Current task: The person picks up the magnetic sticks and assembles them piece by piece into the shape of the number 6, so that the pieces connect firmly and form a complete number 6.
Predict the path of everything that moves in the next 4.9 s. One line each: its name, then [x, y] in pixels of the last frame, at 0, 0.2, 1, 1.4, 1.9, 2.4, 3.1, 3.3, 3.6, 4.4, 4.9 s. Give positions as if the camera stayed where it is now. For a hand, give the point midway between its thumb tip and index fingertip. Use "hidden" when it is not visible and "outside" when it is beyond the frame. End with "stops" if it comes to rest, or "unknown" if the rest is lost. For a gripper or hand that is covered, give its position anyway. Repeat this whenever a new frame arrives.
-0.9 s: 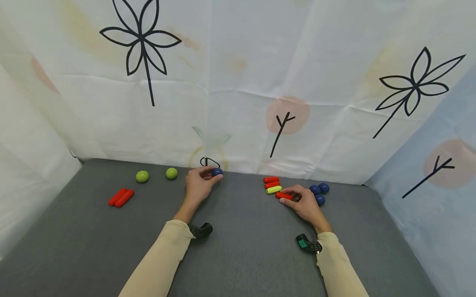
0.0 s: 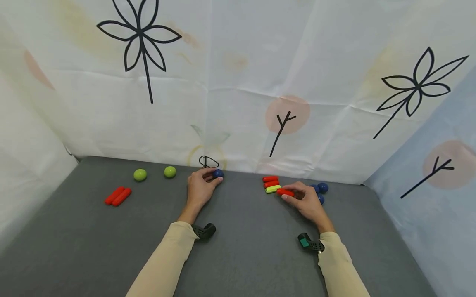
red magnetic stick: [286, 192] [274, 186] [233, 175] stops
right hand: [281, 193] [269, 186] [228, 174] [227, 175] [228, 174] [228, 174] [252, 170] [273, 174] [309, 183] [320, 200] [319, 199]

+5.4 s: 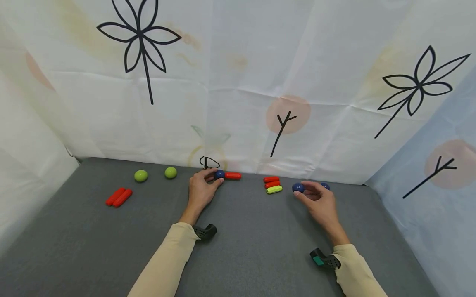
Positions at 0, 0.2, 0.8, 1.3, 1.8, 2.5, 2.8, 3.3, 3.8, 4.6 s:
blue magnetic ball: [298, 189] [283, 183] [249, 178] stops
right hand: [298, 189] [282, 184] [248, 178] [244, 178] stops

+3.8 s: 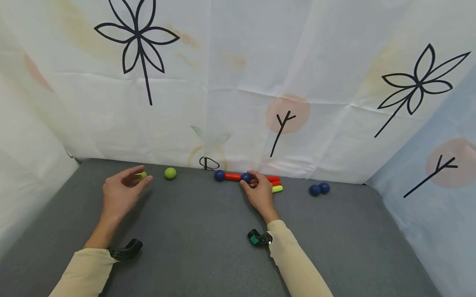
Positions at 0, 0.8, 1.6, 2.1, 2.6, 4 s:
red magnetic stick: [116, 196] [116, 196] [123, 186] [169, 189] [209, 184] [217, 184]
left hand: [144, 173] [111, 193] [121, 185] [168, 189] [207, 183] [215, 182]

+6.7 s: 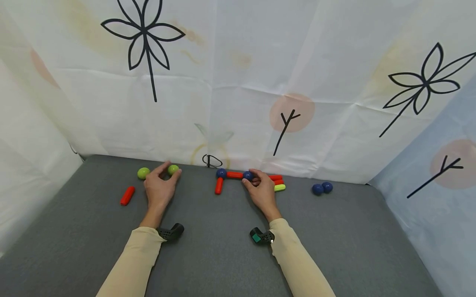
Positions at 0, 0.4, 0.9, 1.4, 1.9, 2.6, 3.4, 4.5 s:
green magnetic ball: [173, 170] [178, 172] [206, 190] [213, 197] [215, 196] stops
left hand: [171, 165] [177, 170] [205, 191] [214, 197] [216, 197] [218, 196] [219, 194] [158, 168]

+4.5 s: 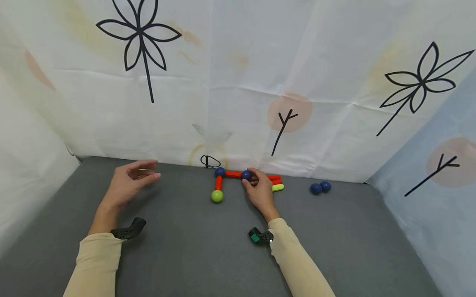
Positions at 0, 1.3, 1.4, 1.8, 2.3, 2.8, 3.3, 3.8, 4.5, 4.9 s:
red magnetic stick: hidden [125, 196] [125, 196] [128, 195] [169, 195] [200, 206] [215, 212] stops
left hand: [155, 169] [130, 196] [130, 197] [132, 197] [170, 194] [200, 206] [216, 213] [217, 211] stops

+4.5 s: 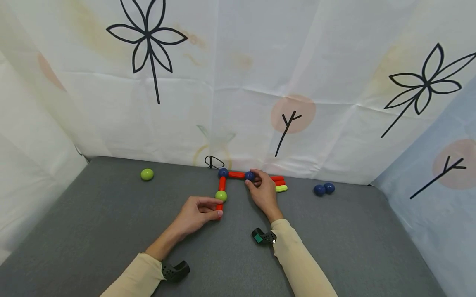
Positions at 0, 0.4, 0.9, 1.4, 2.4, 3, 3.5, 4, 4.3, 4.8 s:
green magnetic ball: [147, 174] [147, 174] [147, 174] [147, 174] [147, 174] [149, 175] [152, 179] [169, 186] [190, 202] [213, 225]
left hand: [220, 209] [220, 209] [219, 208] [216, 206] [142, 171] [147, 174] [150, 179] [169, 186] [189, 203] [213, 225]

